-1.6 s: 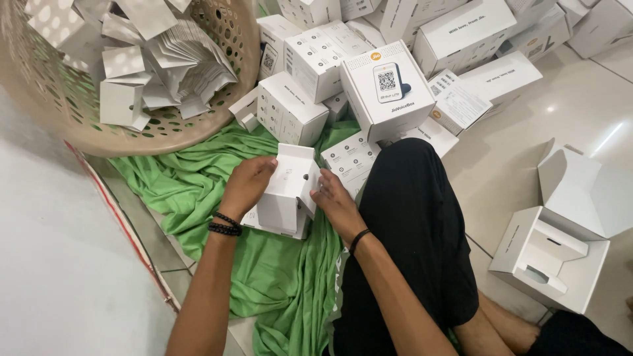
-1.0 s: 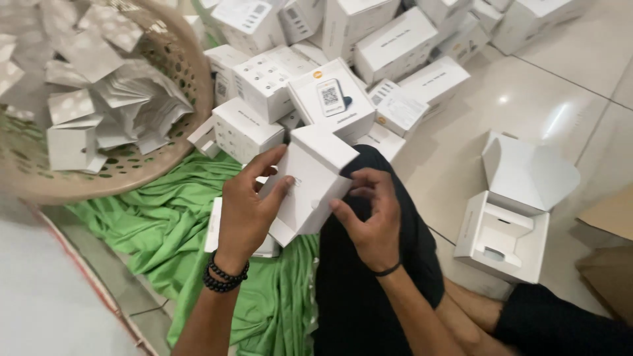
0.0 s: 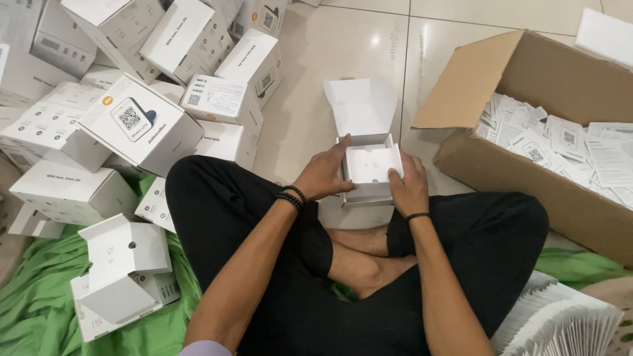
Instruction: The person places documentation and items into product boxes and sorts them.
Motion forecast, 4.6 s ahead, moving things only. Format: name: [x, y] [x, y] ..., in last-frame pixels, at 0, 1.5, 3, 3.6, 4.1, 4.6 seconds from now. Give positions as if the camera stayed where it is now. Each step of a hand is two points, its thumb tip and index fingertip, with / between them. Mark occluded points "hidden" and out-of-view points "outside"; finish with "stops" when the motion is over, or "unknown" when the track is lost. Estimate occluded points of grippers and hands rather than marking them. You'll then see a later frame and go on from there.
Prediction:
white product box with QR picture: [368, 192] [360, 167] [386, 146] [387, 142] [385, 140] [381, 145]
white folded cardboard insert with hole: [373, 167] [358, 167] hidden hidden hidden hidden
left hand: [355, 188]/[345, 134] [324, 89]/[331, 100] [343, 141]/[347, 133] [356, 146]/[353, 130] [356, 145]/[351, 130] [237, 121]/[204, 96]
right hand: [394, 171]/[397, 150] [423, 96]/[386, 106] [428, 162]/[420, 139] [406, 159]/[418, 147] [406, 145]/[417, 137] [364, 177]/[368, 166]

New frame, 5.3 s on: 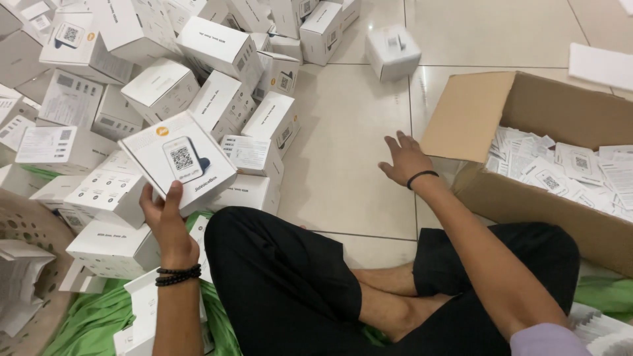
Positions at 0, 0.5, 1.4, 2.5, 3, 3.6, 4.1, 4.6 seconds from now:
white product box with QR picture: [393, 51] [405, 25] outside outside outside outside hidden hidden
white product box with QR picture: [178, 163] [366, 197] [376, 199] [362, 211] [390, 215] [383, 218] stops
small printed paper leaflet: hidden hidden hidden hidden hidden [428, 163] [354, 184] [373, 199]
white instruction booklet: hidden hidden hidden hidden [523, 166] [447, 202] [404, 208] [455, 190]
left hand: [178, 186]/[153, 186] [346, 169]/[338, 153] [339, 198]/[326, 185] [396, 179]/[369, 160] [417, 182]/[396, 154] [426, 176]/[430, 168] [347, 175]/[339, 162] [440, 184]/[435, 167]
right hand: [383, 165]/[388, 136] [403, 206]/[393, 183] [423, 185]/[420, 181] [529, 191]/[543, 161] [552, 171]/[559, 153] [457, 201]/[449, 184] [409, 207]/[406, 198] [475, 187]/[474, 176]

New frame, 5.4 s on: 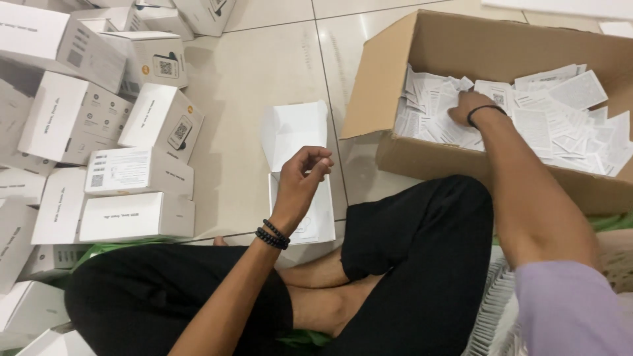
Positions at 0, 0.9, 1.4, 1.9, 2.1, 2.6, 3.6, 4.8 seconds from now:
white folded cardboard insert with hole: [68, 353] [68, 353] outside outside [140, 169] [277, 222] [277, 222] [224, 189]
white slotted cardboard tray: hidden hidden hidden hidden hidden hidden [503, 298] [277, 215]
paper card with QR code: [457, 99] [294, 213] [294, 213] [294, 213] [294, 213] [294, 213] [294, 213] hidden
left hand: [326, 161]/[330, 156] outside outside outside [183, 186]/[148, 179] [404, 234]/[399, 205] [486, 305]/[485, 252] [242, 206]/[228, 187]
right hand: [448, 111]/[458, 95] outside/[94, 334] outside [154, 332]/[144, 317] [278, 301]/[270, 281] [625, 324]/[623, 310] [537, 276]/[522, 267] [287, 197]/[278, 191]

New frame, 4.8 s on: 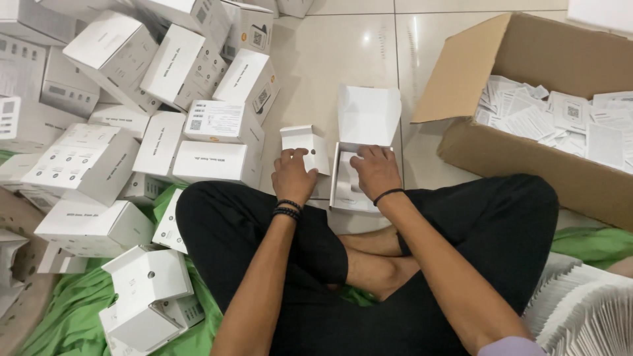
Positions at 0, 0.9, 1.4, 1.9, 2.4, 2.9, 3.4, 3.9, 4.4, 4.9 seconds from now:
white product box with QR picture: [362, 180] [362, 180] [362, 180] [362, 180] [356, 181] [355, 183] [353, 178] [357, 158] [369, 141] [374, 142]
white folded cardboard insert with hole: [305, 150] [362, 153] [370, 170] [371, 168] [371, 172] [372, 170] [369, 171] [365, 156] stops
white slotted cardboard tray: [354, 182] [366, 197] hidden hidden hidden hidden hidden hidden hidden hidden
left hand: [316, 171]/[305, 151] [350, 175]/[328, 113] [352, 175]/[350, 135] [354, 188]/[360, 148] [376, 190]/[374, 145] [384, 186]/[370, 142] [365, 177]/[370, 152] [300, 97]/[318, 99] [321, 117]/[334, 109] [343, 125]/[340, 111]
right hand: [363, 168]/[355, 161] [380, 152]/[386, 123] [388, 183]/[398, 154] [381, 197]/[395, 159] [383, 201]/[392, 162] [383, 201]/[391, 164] [380, 194]/[390, 167] [403, 75]/[364, 91] [441, 110]/[403, 108] [411, 121]/[401, 102]

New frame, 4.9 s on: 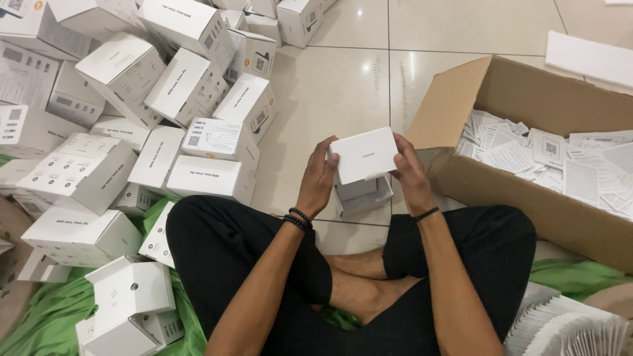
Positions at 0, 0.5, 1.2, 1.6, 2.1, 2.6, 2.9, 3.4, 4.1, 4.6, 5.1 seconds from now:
white product box with QR picture: [364, 170] [365, 168] [367, 171] [356, 166] [365, 165] [364, 189] [364, 189] [358, 197] [375, 88] hidden hidden
white product box with QR picture: [210, 179] [210, 179] [210, 179] [210, 179] [210, 179] [210, 179] [210, 179] [210, 179] [210, 179] [212, 182] [245, 157]
white product box with barcode label: [220, 140] [220, 140] [220, 140] [220, 140] [220, 140] [220, 140] [220, 140] [220, 140] [220, 140] [220, 140] [239, 112]
left hand: [335, 153]/[334, 140] [335, 153]/[332, 136] [339, 156]/[340, 142] [341, 181]/[336, 156] [342, 157]/[330, 140] [345, 153]/[344, 158] [345, 154]/[340, 162] [347, 187]/[334, 171] [221, 182]/[236, 165] [201, 194]/[202, 149] [244, 172]/[233, 115]
right hand: [398, 154]/[390, 135] [388, 162]/[392, 138] [391, 165]/[395, 141] [379, 179]/[388, 169] [381, 175]/[397, 150] [395, 170]/[407, 177] [394, 170]/[407, 178] [375, 195]/[383, 173] [350, 174]/[360, 138] [345, 201]/[345, 173] [294, 196]/[303, 154]

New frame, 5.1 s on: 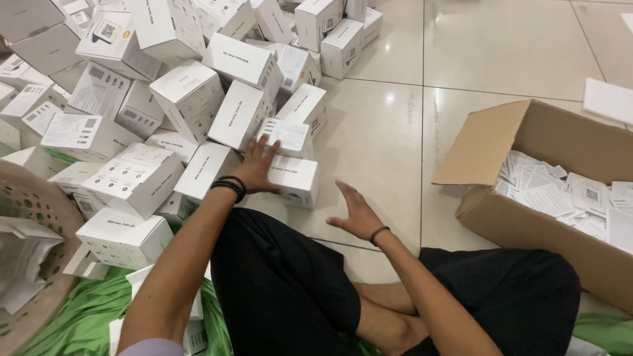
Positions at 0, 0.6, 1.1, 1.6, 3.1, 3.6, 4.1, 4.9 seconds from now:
white product box with QR picture: [285, 180] [294, 197] [372, 207] [384, 210] [406, 210] [404, 219] [394, 225] [396, 224]
white product box with barcode label: [285, 138] [295, 145] [303, 140] [290, 139] stops
white printed paper leaflet: hidden hidden hidden hidden hidden [563, 156] [385, 225] [389, 232]
left hand: [282, 194]/[278, 141] [304, 176]/[287, 143] [319, 176]/[314, 144] [321, 193]/[323, 175] [428, 227]/[428, 206] [432, 239]/[422, 214] [374, 216]/[361, 201] [379, 233]/[375, 205]
right hand: [328, 222]/[339, 182] [290, 222]/[318, 186] [390, 224]/[384, 228] [401, 226]/[391, 233] [528, 217]/[561, 187] [582, 162]/[588, 158] [385, 249]/[387, 228] [540, 191]/[547, 176]

